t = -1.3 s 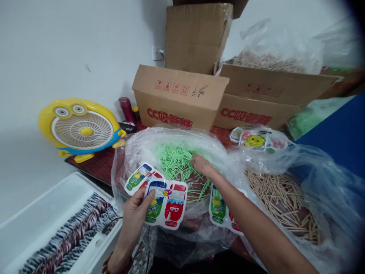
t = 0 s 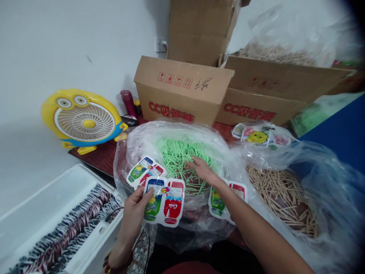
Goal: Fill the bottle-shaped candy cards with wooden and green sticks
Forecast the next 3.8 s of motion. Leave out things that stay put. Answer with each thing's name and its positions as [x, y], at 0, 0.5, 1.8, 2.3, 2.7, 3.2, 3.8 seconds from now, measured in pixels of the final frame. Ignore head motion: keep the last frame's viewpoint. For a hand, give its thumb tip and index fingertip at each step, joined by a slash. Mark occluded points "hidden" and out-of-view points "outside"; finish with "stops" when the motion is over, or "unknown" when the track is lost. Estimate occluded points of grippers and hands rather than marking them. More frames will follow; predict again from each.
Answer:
bottle-shaped candy card pouch: [163, 201] [172, 206] [200, 227] [213, 229] [221, 230] [211, 220] [212, 192]
small bunch of green sticks: hidden [191, 170] [203, 187] [235, 181] [227, 187] hidden hidden
left hand: [154, 191]/[154, 187] [164, 195]/[165, 190] [198, 198]/[194, 202] [203, 202]/[199, 212] [210, 202]/[208, 209] [201, 192]/[200, 194] [210, 191]/[209, 183]
right hand: [188, 162]/[188, 167] [187, 172]/[187, 172] [202, 190]/[203, 194] [237, 175]/[231, 175] [227, 184]/[222, 180] [215, 194]/[204, 176] [221, 188]/[218, 190]

